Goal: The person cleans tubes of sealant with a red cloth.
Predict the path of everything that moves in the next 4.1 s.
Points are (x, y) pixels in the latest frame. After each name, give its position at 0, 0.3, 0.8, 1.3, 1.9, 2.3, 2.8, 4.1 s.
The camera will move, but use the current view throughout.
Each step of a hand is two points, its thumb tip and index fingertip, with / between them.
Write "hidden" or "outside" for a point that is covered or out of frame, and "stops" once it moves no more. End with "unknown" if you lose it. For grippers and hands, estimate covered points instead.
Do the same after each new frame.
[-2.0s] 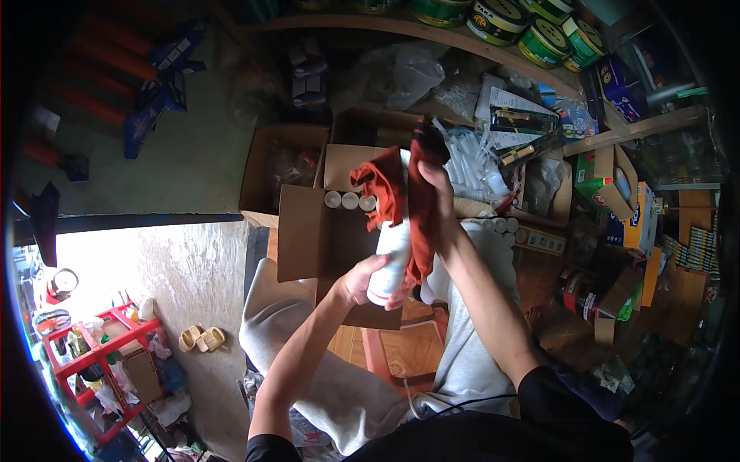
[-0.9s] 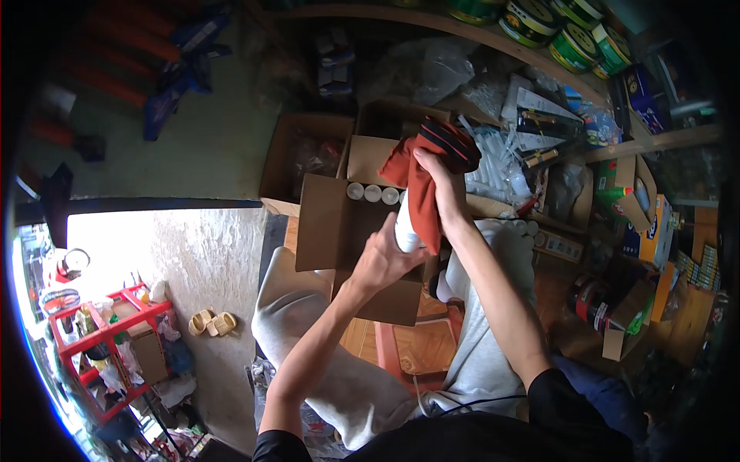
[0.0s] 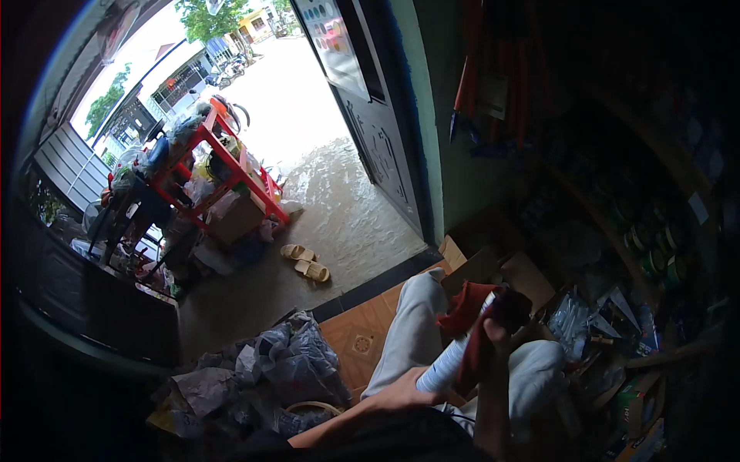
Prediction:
red cloth: (480, 323) (453, 350) (422, 365) (415, 415) (413, 420) (436, 384) (413, 412) (475, 375)
white Apollo sealant tube: (456, 350) (464, 341) (386, 385) (397, 374) (376, 376) (393, 362) (378, 378) (429, 336)
left hand: (442, 399)/(448, 384) (444, 411)/(456, 402) (403, 329)/(406, 332) (380, 296)/(387, 316) (315, 288)/(341, 313) (361, 290)/(369, 317) (293, 292)/(314, 332) (391, 274)/(404, 275)
right hand: (468, 325)/(474, 302) (455, 336)/(468, 312) (393, 392)/(406, 366) (412, 433)/(398, 406) (388, 443)/(392, 407) (398, 415)/(413, 387) (396, 430)/(401, 401) (460, 376)/(468, 355)

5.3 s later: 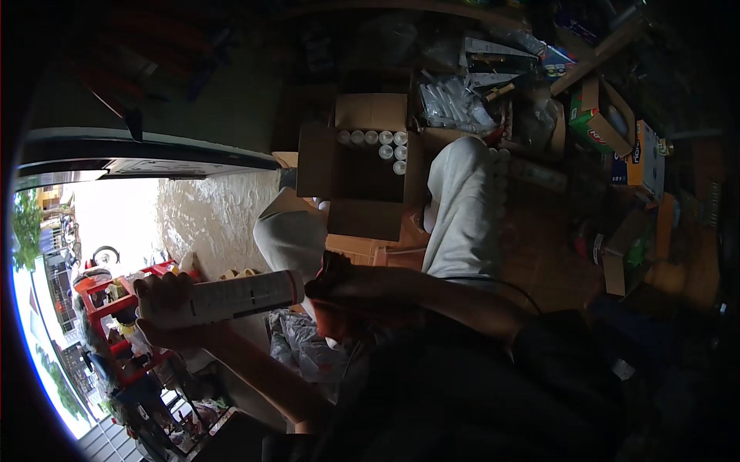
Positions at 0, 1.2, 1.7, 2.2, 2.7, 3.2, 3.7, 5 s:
red cloth: (345, 300) (462, 108) (458, 109) (454, 109) (448, 110) (446, 109) (437, 108) (313, 308)
white Apollo sealant tube: (225, 299) hidden hidden hidden hidden hidden hidden (396, 198)
white Apollo sealant tube: (343, 137) (343, 137) (343, 137) (343, 137) (343, 137) (349, 153) (352, 170) (264, 309)
left hand: (145, 324)/(142, 288) (443, 155)/(445, 144) (446, 157)/(448, 150) (396, 172)/(391, 161) (370, 153)/(357, 139) (356, 153)/(340, 147) (344, 170)/(330, 158) (206, 307)/(216, 296)
right hand: (319, 291)/(317, 282) (477, 95)/(468, 94) (470, 95)/(464, 96) (464, 95)/(459, 97) (457, 95)/(453, 97) (453, 94)/(450, 97) (444, 96)/(439, 95) (307, 339)/(284, 295)

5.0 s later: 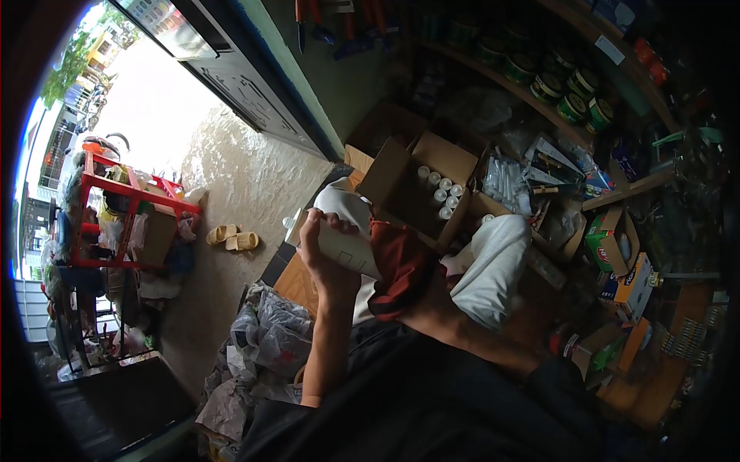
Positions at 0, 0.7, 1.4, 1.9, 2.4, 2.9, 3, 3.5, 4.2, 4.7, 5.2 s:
red cloth: (399, 268) (383, 260) (380, 227) (374, 227) (371, 286) (363, 226) (365, 260) (368, 217) (369, 254) (372, 237) (376, 228)
white Apollo sealant tube: (350, 251) (350, 241) (374, 269) (376, 279) (311, 240) (351, 258) (340, 253) (357, 251) (350, 248) (354, 236) (359, 231)
left hand: (313, 215)/(325, 212) (315, 217)/(349, 200) (344, 237)/(370, 213) (337, 230)/(387, 200) (279, 229)/(312, 216) (323, 238)/(371, 211) (305, 230)/(349, 199) (328, 241)/(370, 219) (308, 232)/(360, 199) (315, 232)/(356, 203) (328, 230)/(363, 202)
right hand: (373, 295)/(380, 246) (368, 312)/(367, 296) (360, 277)/(364, 274) (352, 289)/(355, 267) (362, 331)/(367, 327) (347, 280)/(346, 268) (353, 307)/(353, 293) (346, 276)/(350, 263) (354, 306)/(356, 292) (353, 297)/(358, 280) (358, 286)/(357, 269)

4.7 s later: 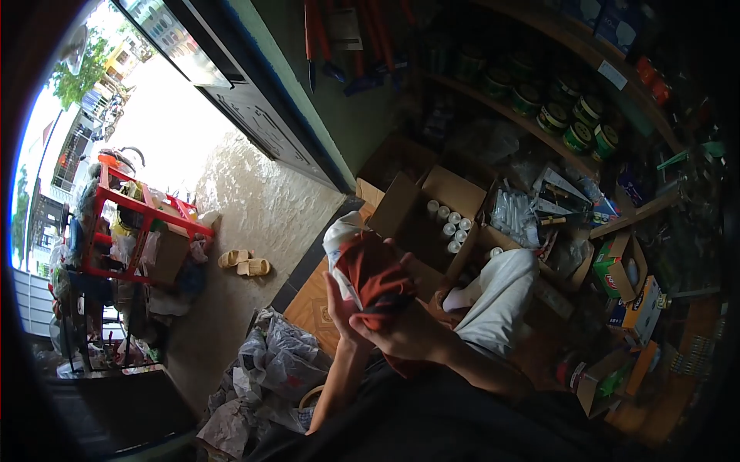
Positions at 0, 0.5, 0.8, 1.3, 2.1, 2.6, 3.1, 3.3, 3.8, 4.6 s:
red cloth: (377, 278) (381, 271) (383, 288) (376, 287) (434, 273) (383, 299) (359, 285) (375, 301) (392, 257) (386, 332)
white Apollo sealant tube: (360, 280) (364, 275) (366, 276) (375, 287) (355, 290) (367, 279) (371, 285) (385, 306) (399, 317) (353, 280)
left hand: (324, 273)/(363, 245) (336, 271)/(369, 244) (335, 275)/(365, 250) (340, 278)/(368, 255) (319, 274)/(348, 239) (330, 272)/(373, 239) (347, 275)/(386, 244) (355, 284)/(388, 270) (359, 281)/(399, 264) (320, 269)/(354, 247)
right hand: (358, 335)/(363, 318) (362, 324)/(362, 308) (367, 336)/(370, 315) (365, 332)/(363, 308) (438, 302)/(439, 289) (370, 350)/(422, 305) (353, 310)/(368, 289) (367, 295)/(381, 278) (371, 267)/(394, 244) (373, 336)/(383, 316)

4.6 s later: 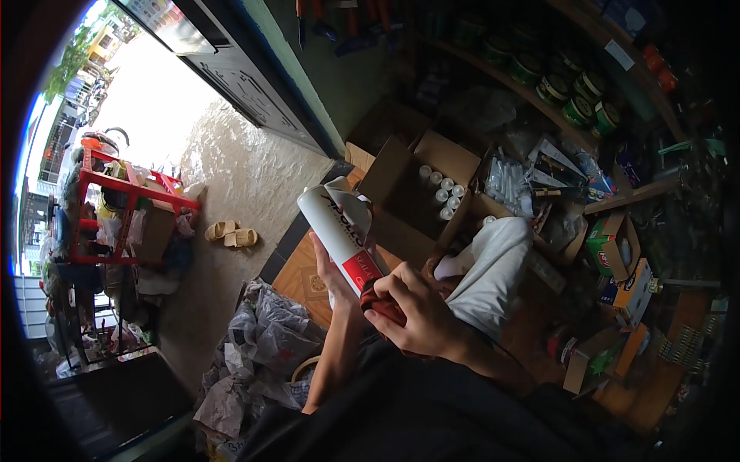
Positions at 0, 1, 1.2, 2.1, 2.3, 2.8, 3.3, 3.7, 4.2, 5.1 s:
red cloth: (383, 304) (391, 230) (386, 305) (387, 223) (379, 301) (376, 266) (386, 252) (391, 272) (410, 271) (407, 332)
white Apollo sealant tube: (346, 246) (380, 276) (356, 251) (398, 283) (357, 253) (365, 252) (378, 262) (351, 241) (354, 253) (339, 248)
left hand: (310, 235)/(345, 210) (342, 248)/(392, 227) (319, 234)/(354, 204) (364, 253)/(400, 232) (320, 236)/(365, 205) (322, 232)/(369, 204) (341, 239)/(391, 218) (309, 214)/(341, 203) (313, 222)/(345, 218) (274, 235)/(300, 215)
right hand: (369, 307)/(380, 286) (376, 237)/(397, 212) (373, 301)/(387, 273) (368, 216)/(394, 189) (366, 298)/(379, 268) (364, 271)/(381, 239) (370, 245)/(392, 212) (373, 291)/(399, 250) (405, 280)/(415, 254) (393, 270)/(382, 268)

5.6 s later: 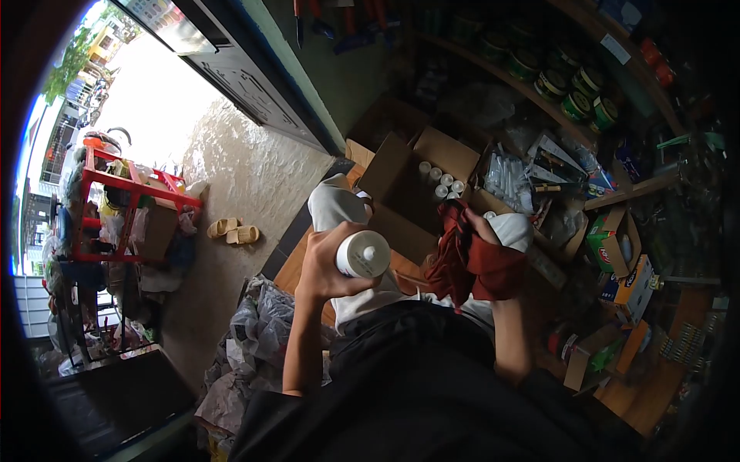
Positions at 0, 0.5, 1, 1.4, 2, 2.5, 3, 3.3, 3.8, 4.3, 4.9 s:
red cloth: (468, 260) (365, 288) (361, 300) (389, 312) (436, 269) (476, 263) (561, 224) (536, 230) (488, 235) stops
white Apollo sealant tube: (361, 256) (350, 305) (325, 285) (364, 297) (387, 267) (434, 245) (518, 190) (520, 209) (494, 230) stops
left hand: (376, 269)/(369, 236) (378, 323)/(378, 296) (362, 284)/(354, 261) (388, 313)/(383, 286) (404, 284)/(408, 256) (448, 271)/(455, 248) (508, 220)/(524, 189) (387, 230)/(391, 213) (365, 225)/(368, 213) stops
right hand: (452, 222)/(439, 218) (375, 321)/(353, 298) (367, 260)/(381, 253) (374, 290)/(383, 273) (431, 265)/(440, 256) (464, 268)/(472, 252) (539, 223)/(559, 207) (526, 225)/(540, 219) (485, 230)/(493, 226) (486, 234)/(495, 232) (488, 233)/(499, 232)

